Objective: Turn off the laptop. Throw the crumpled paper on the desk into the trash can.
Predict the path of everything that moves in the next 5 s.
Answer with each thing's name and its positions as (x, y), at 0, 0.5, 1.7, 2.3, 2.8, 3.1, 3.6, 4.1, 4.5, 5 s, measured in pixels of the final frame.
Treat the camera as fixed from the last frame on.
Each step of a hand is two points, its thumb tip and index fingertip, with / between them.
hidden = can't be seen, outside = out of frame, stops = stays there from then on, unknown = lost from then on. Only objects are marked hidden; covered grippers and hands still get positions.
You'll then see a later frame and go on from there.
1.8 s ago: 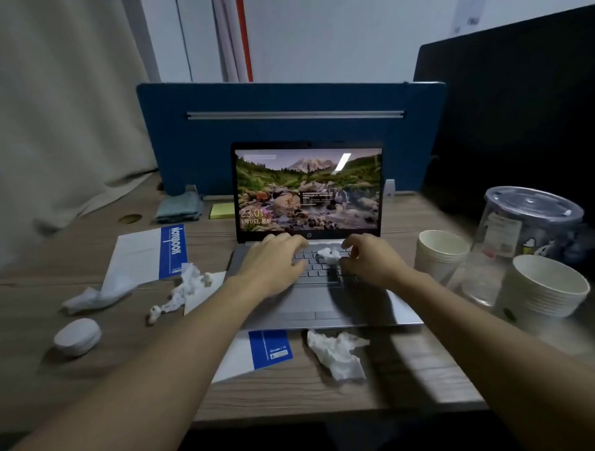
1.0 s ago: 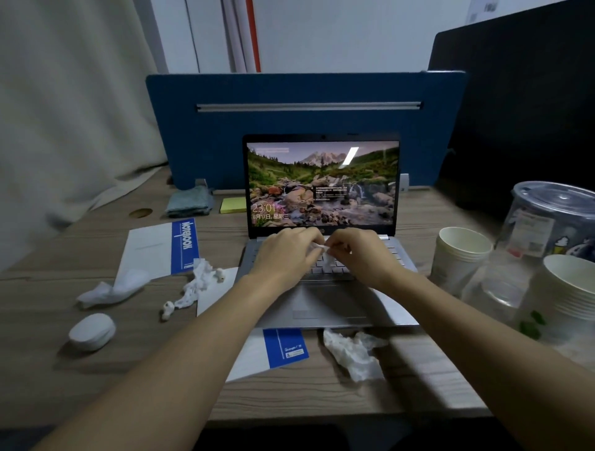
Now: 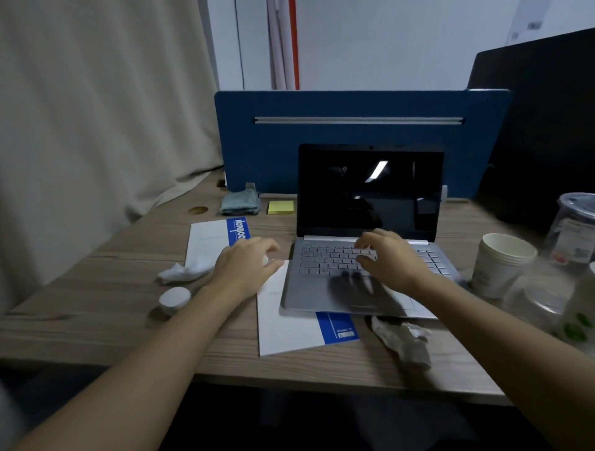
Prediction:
silver HP laptop: (372, 246) (372, 246) (382, 254) (383, 271) (380, 272) (377, 274) (375, 273) (368, 256) (366, 248) (363, 234)
white and blue notebook: (299, 316) (299, 316) (299, 316) (299, 316) (299, 316) (299, 316) (299, 316) (310, 295) (307, 282) (301, 274)
left hand: (281, 257)/(277, 248) (315, 185)/(311, 168) (330, 202)/(318, 200) (328, 284)/(318, 271) (331, 300)/(321, 285) (327, 308)/(319, 293) (326, 305)/(319, 289) (323, 279)/(308, 260) (323, 271)/(309, 247) (323, 273)/(308, 243)
right hand: (357, 257)/(356, 246) (369, 179)/(372, 155) (385, 202)/(380, 202) (383, 286)/(376, 278) (391, 302)/(387, 299) (404, 307)/(402, 305) (422, 313)/(417, 303) (407, 289)/(406, 278) (382, 279)/(380, 265) (366, 259)/(363, 247)

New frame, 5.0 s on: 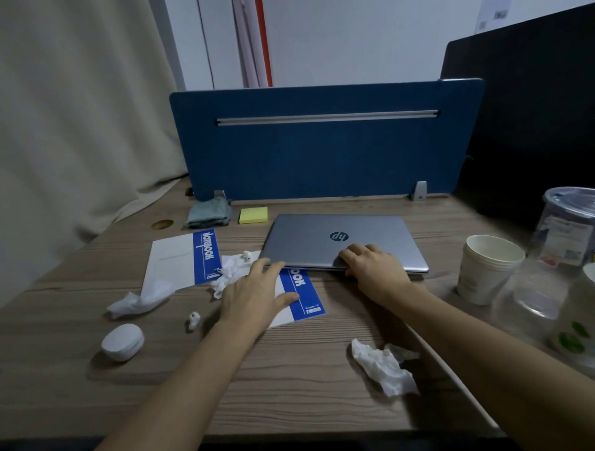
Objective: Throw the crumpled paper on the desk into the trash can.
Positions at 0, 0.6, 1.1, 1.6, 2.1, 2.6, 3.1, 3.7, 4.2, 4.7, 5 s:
silver HP laptop: (340, 241) (337, 223) (336, 218) stops
small crumpled white tissue: (233, 264) (233, 264) (233, 264) (233, 264) (233, 264) (233, 264) (233, 264) (237, 275) (221, 258) (165, 293) (173, 300)
twisted crumpled white tissue: (223, 281) (223, 281) (223, 281) (223, 281) (225, 280) (227, 279) (228, 277) (236, 281) (219, 269) (164, 296) (175, 302)
long crumpled white tissue: (140, 300) (140, 300) (140, 300) (140, 300) (140, 300) (140, 300) (140, 300) (140, 300) (140, 300) (157, 299) (166, 302)
large crumpled white tissue: (385, 367) (385, 367) (385, 367) (385, 367) (385, 367) (378, 364) (340, 317) (267, 277) (254, 275) (203, 279) (206, 283)
left hand: (297, 290)/(280, 257) (299, 290)/(286, 270) (299, 291)/(286, 273) (299, 291)/(286, 273) (259, 295)/(255, 269) (267, 318)/(264, 289) (222, 301)/(223, 277) (229, 285)/(235, 263) (211, 266)/(211, 265) (140, 296)/(147, 291) (152, 318)/(160, 299)
right hand: (345, 269)/(341, 257) (346, 244)/(342, 233) (347, 238)/(341, 227) (347, 242)/(345, 232) (337, 301)/(335, 286) (389, 395)/(363, 348) (350, 318)/(336, 308) (272, 277)/(268, 266) (257, 274)/(256, 266) (205, 281)/(205, 269) (208, 285)/(209, 275)

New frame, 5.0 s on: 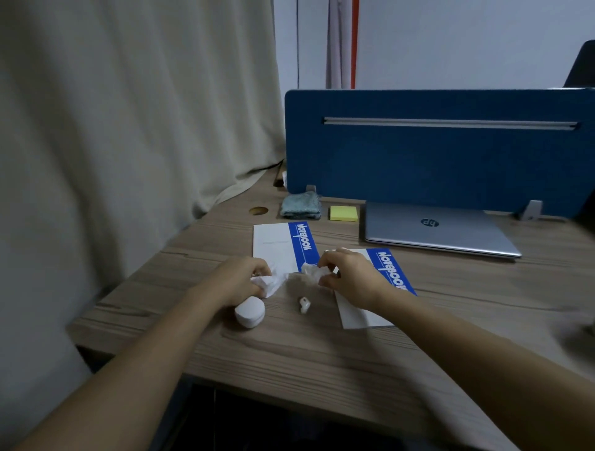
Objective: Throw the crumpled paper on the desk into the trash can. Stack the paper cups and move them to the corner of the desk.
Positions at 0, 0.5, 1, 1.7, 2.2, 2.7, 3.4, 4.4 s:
small crumpled white tissue: (266, 281) (328, 264) (422, 281) outside outside outside outside hidden
twisted crumpled white tissue: (264, 283) (325, 269) (424, 287) outside outside outside outside hidden
long crumpled white tissue: (272, 283) (333, 269) (429, 286) outside outside outside outside hidden
large crumpled white tissue: (314, 272) (350, 268) (440, 291) outside outside outside outside hidden
left hand: (265, 295)/(271, 279) (331, 281)/(334, 263) (425, 284)/(434, 274) outside outside outside outside outside
right hand: (318, 274)/(318, 265) (358, 278)/(358, 269) (457, 294)/(442, 289) outside outside outside outside outside

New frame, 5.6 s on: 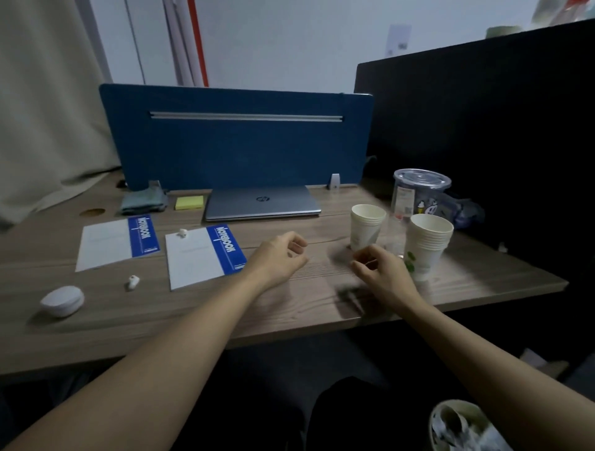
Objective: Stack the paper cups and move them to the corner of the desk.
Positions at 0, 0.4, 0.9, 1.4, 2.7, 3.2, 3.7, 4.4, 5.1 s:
tall stack of paper cups: (426, 245) (426, 245) (421, 245) (394, 205) (369, 210) (367, 212) (354, 203) (335, 188) (320, 168)
short stack of paper cups: (366, 226) (366, 226) (366, 226) hidden (364, 236) (363, 238) (351, 226) (332, 209) (318, 183)
left hand: (309, 255)/(307, 245) (377, 263)/(374, 252) (408, 263)/(400, 247) (385, 222)/(377, 204) (363, 219)/(351, 206) (375, 236)/(351, 211) (356, 226)/(336, 208) (300, 219)/(298, 207) (283, 220)/(283, 212)
right hand: (351, 263)/(354, 263) (416, 268)/(426, 278) (426, 270)/(434, 250) (397, 227)/(407, 211) (386, 227)/(391, 224) (416, 235)/(424, 237) (368, 241)/(372, 233) (335, 210)/(344, 206) (317, 187)/(313, 197)

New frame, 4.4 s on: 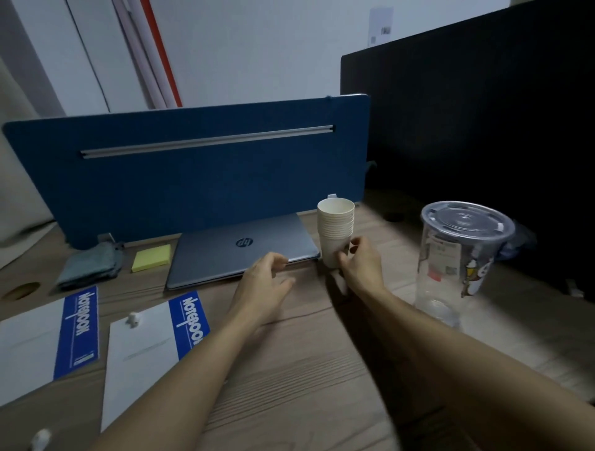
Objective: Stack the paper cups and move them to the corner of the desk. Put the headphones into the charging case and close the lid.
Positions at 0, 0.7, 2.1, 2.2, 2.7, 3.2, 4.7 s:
tall stack of paper cups: (336, 223) (313, 194) stops
short stack of paper cups: (335, 249) (313, 214) stops
clear lidded plastic cup: (456, 261) (456, 261) (456, 261) (418, 244) (360, 202) (338, 187) (245, 229)
left hand: (293, 279)/(288, 261) (271, 281)/(271, 267) (342, 313)/(337, 293) (334, 307)/(329, 289) (277, 287)/(279, 270) (255, 275)/(256, 258) outside
right hand: (339, 254)/(349, 246) (311, 222)/(308, 232) (420, 286)/(438, 265) (408, 274)/(425, 255) (358, 228)/(376, 218) (339, 213)/(356, 204) (94, 362)/(96, 353)

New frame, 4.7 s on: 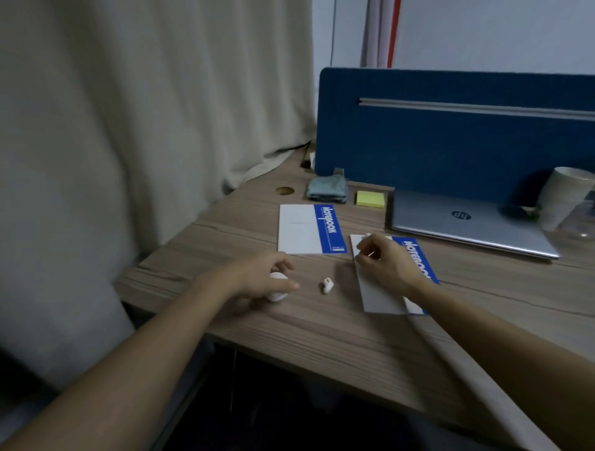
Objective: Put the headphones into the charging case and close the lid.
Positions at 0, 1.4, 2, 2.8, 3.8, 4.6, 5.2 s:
white round earbud charging case: (276, 286) (374, 261) (322, 256) (296, 274) (309, 277) (306, 278) (304, 275)
white earbud: (327, 285) (327, 285) (327, 285) (307, 267) (304, 278) (301, 278) (299, 274)
white earbud: (368, 238) (368, 238) (368, 238) (368, 238) (368, 238) (342, 251) (317, 263)
left hand: (299, 285)/(295, 269) (376, 275)/(379, 245) (316, 244)/(316, 234) (291, 256)/(292, 251) (300, 257)/(306, 251) (303, 256)/(300, 257) (297, 252)/(294, 257)
right hand: (357, 254)/(358, 249) (378, 260)/(364, 260) (347, 268)/(344, 266) (308, 269)/(307, 261) (361, 255)/(363, 250) (364, 240)/(365, 236) (314, 266)/(314, 261)

